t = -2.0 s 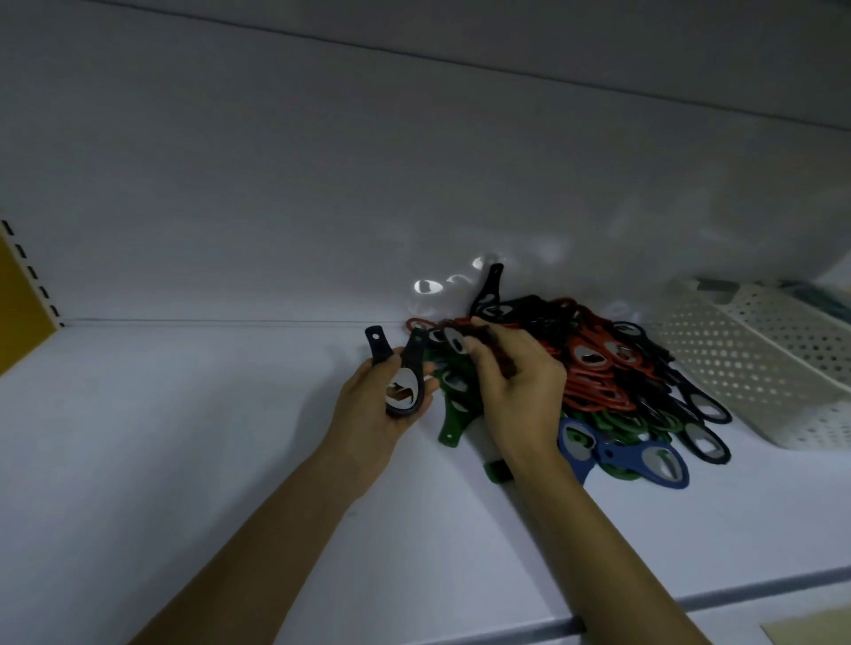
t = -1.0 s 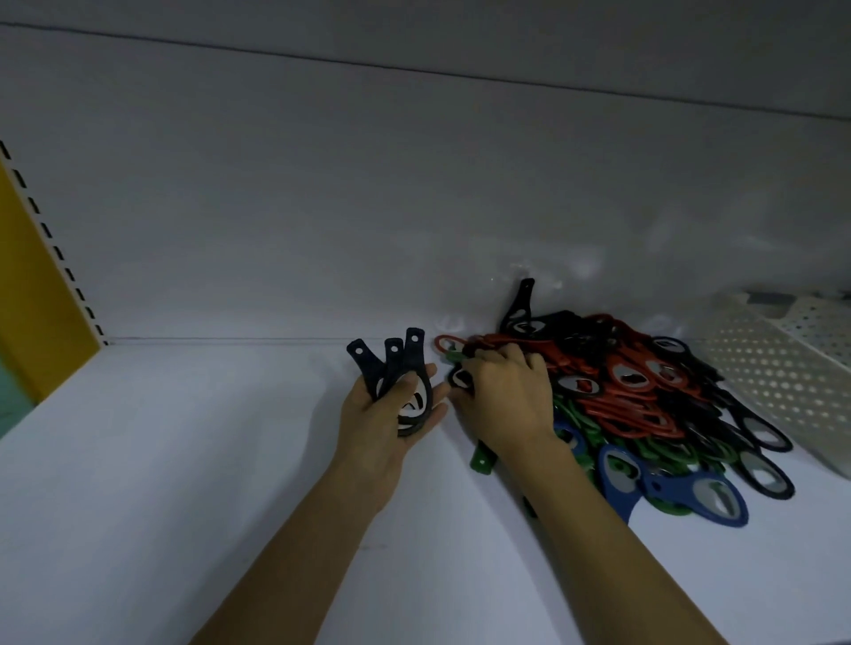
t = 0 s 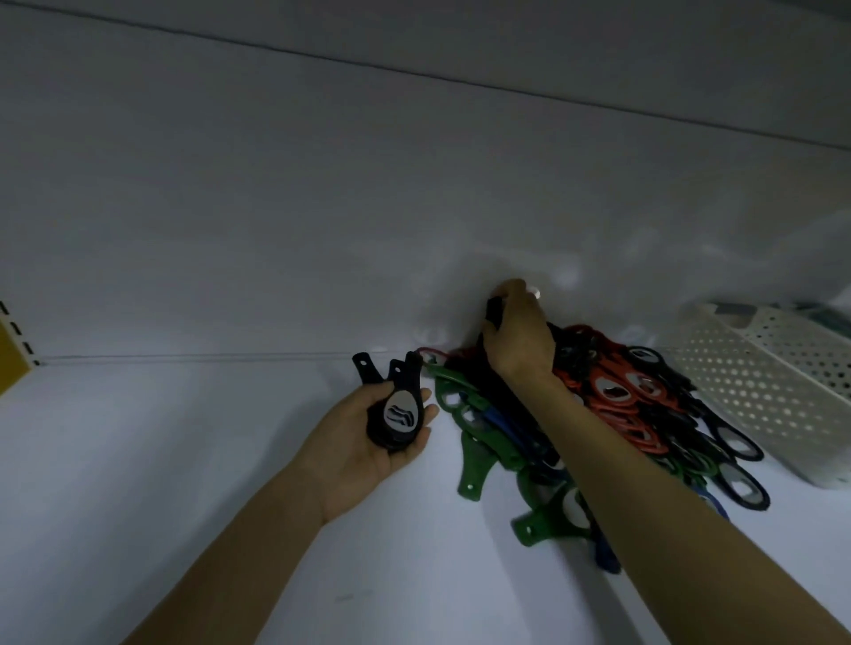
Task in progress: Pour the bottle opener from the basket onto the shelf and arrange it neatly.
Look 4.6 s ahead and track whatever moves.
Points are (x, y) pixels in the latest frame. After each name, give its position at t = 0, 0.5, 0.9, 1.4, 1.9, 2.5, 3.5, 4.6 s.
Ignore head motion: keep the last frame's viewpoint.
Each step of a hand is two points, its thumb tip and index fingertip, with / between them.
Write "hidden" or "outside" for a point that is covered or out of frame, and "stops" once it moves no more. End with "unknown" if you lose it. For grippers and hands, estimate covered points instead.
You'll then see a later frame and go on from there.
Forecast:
stack of black bottle openers: (395, 410) (407, 416) (397, 409) (381, 393) (418, 401) (402, 393) (189, 387) (176, 365)
left hand: (400, 391)/(422, 386) (421, 407)/(427, 384) (407, 403)/(410, 369) (392, 383)/(401, 351) (427, 412)/(431, 397) (401, 404)/(403, 398) (86, 415)/(60, 361) (104, 375)/(56, 334)
right hand: (494, 317)/(499, 297) (444, 355)/(449, 331) (496, 355)/(494, 364) (408, 388)/(402, 407) (373, 398)/(386, 373) (367, 381)/(356, 372) (53, 357)/(71, 382) (121, 389)/(123, 376)

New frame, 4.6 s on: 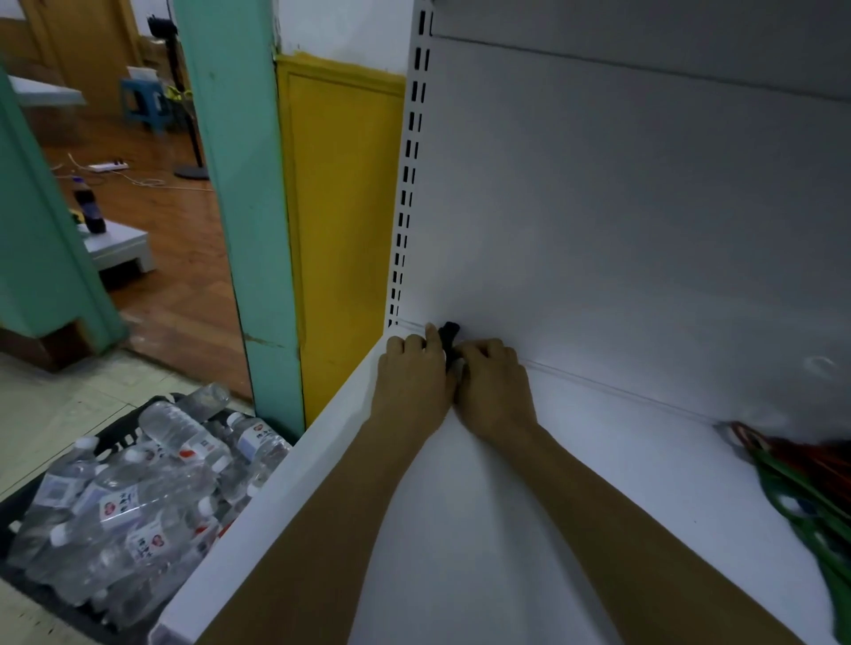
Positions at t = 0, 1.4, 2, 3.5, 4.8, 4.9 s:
stack of black bottle openers: (448, 346) (423, 346) stops
stack of black bottle openers: hidden hidden hidden (822, 471) (800, 484) (793, 483)
left hand: (454, 350)/(428, 306) (518, 385)/(508, 310) outside (841, 481)/outside (784, 423)/(833, 451) (792, 443)/(822, 453)
right hand: (457, 364)/(452, 352) (540, 449)/(546, 395) outside outside (843, 484)/(821, 470) (849, 479)/(813, 508)

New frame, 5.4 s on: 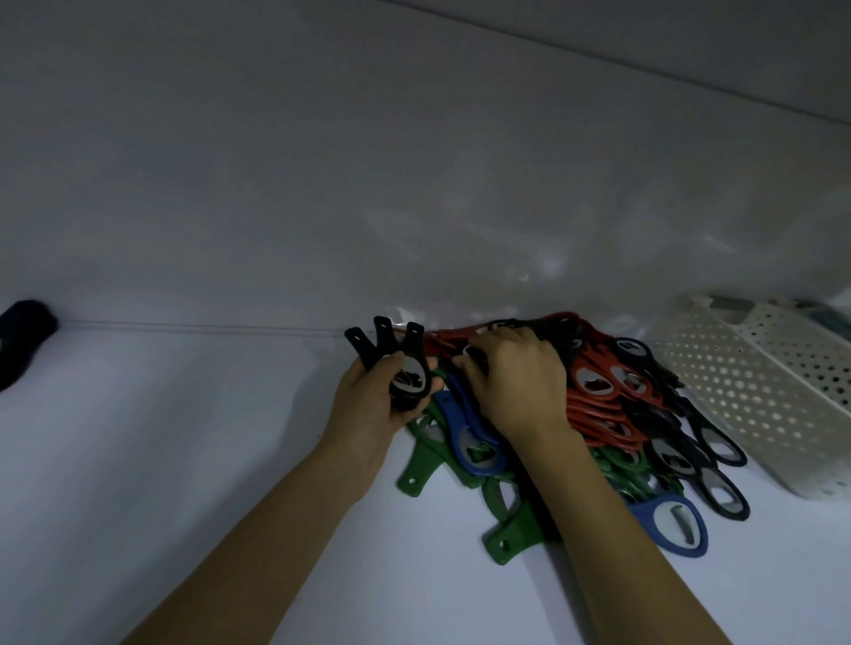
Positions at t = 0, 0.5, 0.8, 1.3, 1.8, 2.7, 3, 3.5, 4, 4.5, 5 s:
stack of black bottle openers: (400, 368) (409, 360) (388, 368) (392, 361) (400, 344) (384, 337) (352, 347) (120, 406) (134, 384) (115, 385) (61, 351)
left hand: (407, 351)/(417, 338) (417, 351)/(424, 336) (389, 330)/(411, 328) (405, 350)/(410, 340) (420, 357)/(412, 314) (395, 349)/(411, 340) (223, 350)/(277, 344) (73, 396)/(159, 371) (68, 397)/(122, 399) outside (77, 395)/(36, 305)
right hand: (460, 350)/(475, 344) (467, 324)/(458, 320) (405, 366)/(407, 390) (472, 334)/(464, 323) (427, 334)/(435, 319) (343, 325)/(369, 346) (326, 279)/(318, 294) outside/(33, 330) (67, 327)/(134, 368) (107, 372)/(130, 383) (4, 354)/(27, 349)

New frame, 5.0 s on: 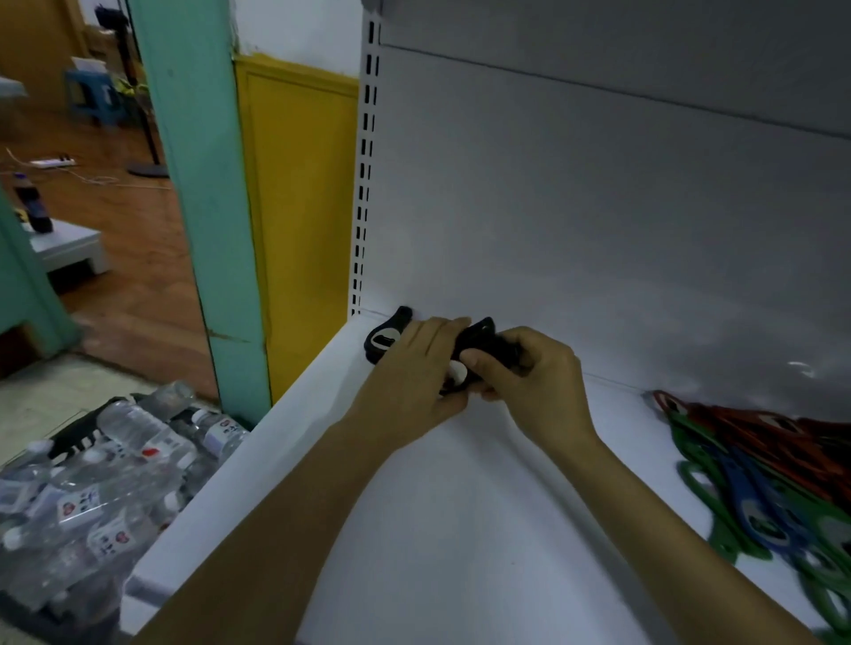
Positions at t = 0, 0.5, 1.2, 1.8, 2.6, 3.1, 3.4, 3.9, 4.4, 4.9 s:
stack of black bottle openers: (473, 355) (492, 396) (478, 398) (464, 338) (423, 341) stops
left hand: (469, 387)/(462, 320) (481, 417)/(489, 370) (501, 435)/(495, 375) (412, 358)/(401, 312) (406, 349)/(394, 326) (396, 356)/(389, 324) (391, 354)/(390, 316) (777, 502)/(807, 446) outside outside
right hand: (465, 352)/(479, 351) (485, 381)/(487, 374) (468, 392)/(468, 388) (455, 342)/(468, 325) (404, 372)/(434, 360) (405, 366)/(432, 343) (414, 374)/(449, 332) (796, 514)/(812, 464) outside outside

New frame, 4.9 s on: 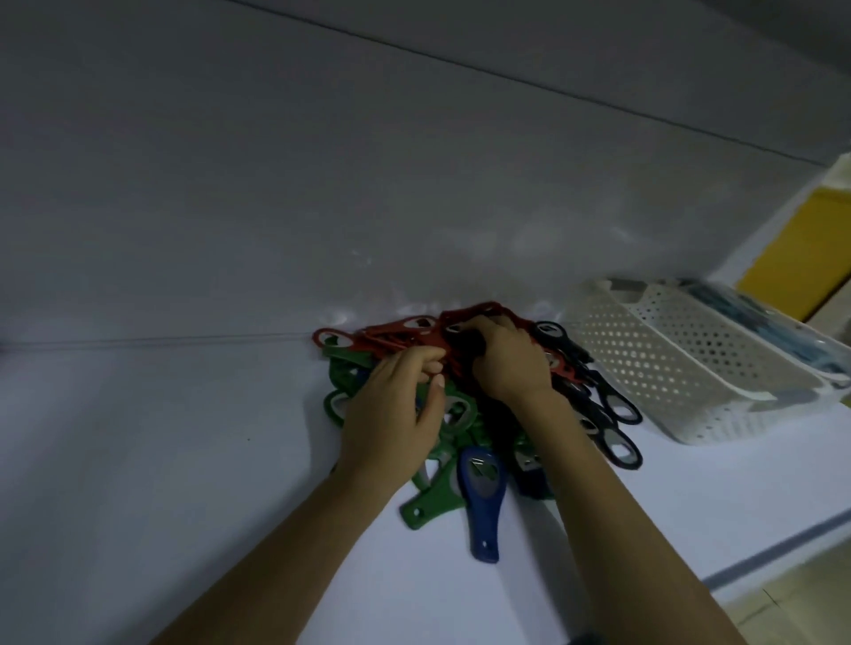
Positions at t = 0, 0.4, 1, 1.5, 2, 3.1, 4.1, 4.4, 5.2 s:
stack of black bottle openers: hidden hidden hidden hidden (346, 342) (373, 358) (377, 361) (378, 359) (371, 347)
left hand: (436, 374)/(444, 354) (416, 362)/(425, 340) (367, 339)/(370, 328) (361, 335)/(379, 341) (331, 325)/(361, 337) (391, 355)/(392, 342) (397, 355)/(391, 334) (396, 351)/(396, 334) (388, 341)/(384, 329)
right hand: (483, 355)/(465, 323) (481, 321)/(485, 303) (413, 390)/(441, 356) (471, 331)/(470, 328) (428, 349)/(440, 319) (462, 348)/(444, 325) (458, 348)/(447, 330) (460, 339)/(456, 322) (458, 335)/(448, 319)

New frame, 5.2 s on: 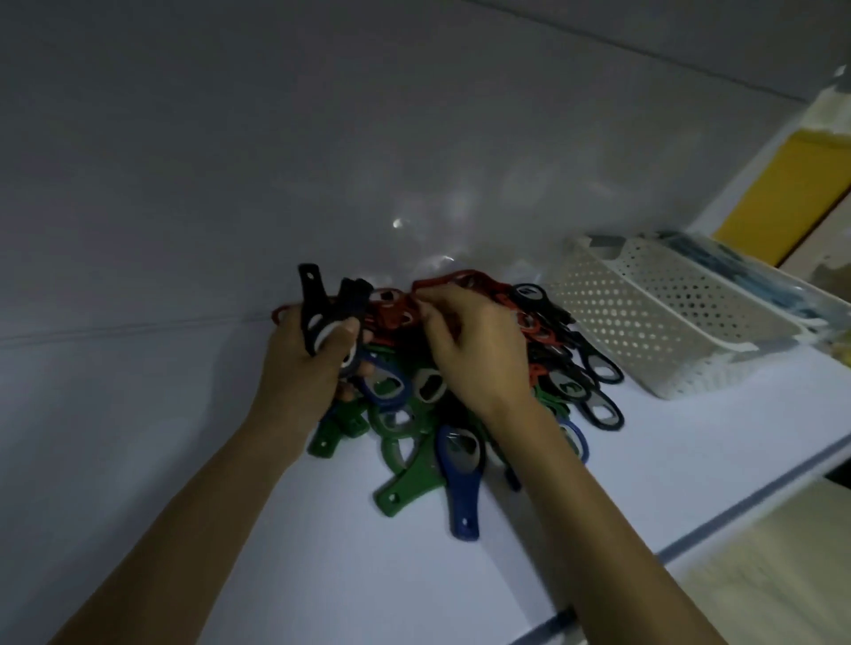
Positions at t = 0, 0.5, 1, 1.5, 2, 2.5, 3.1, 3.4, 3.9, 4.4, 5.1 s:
stack of black bottle openers: (332, 323) (481, 371) (462, 365) (464, 363) (452, 354) (455, 356) (481, 340) (482, 329) (58, 432) outside outside
left hand: (351, 315)/(347, 302) (493, 362)/(497, 345) (484, 353)/(482, 332) (481, 377)/(481, 337) (474, 377)/(468, 331) (469, 365)/(475, 326) (485, 373)/(491, 318) (476, 372)/(486, 310) (4, 445)/(67, 380) outside outside
right hand: (428, 304)/(416, 287) (539, 370)/(542, 357) (544, 337)/(547, 315) (558, 368)/(543, 335) (577, 315)/(563, 305) (481, 338)/(497, 336) (466, 330)/(484, 290) (476, 289)/(515, 232) (99, 316)/(106, 319) outside outside

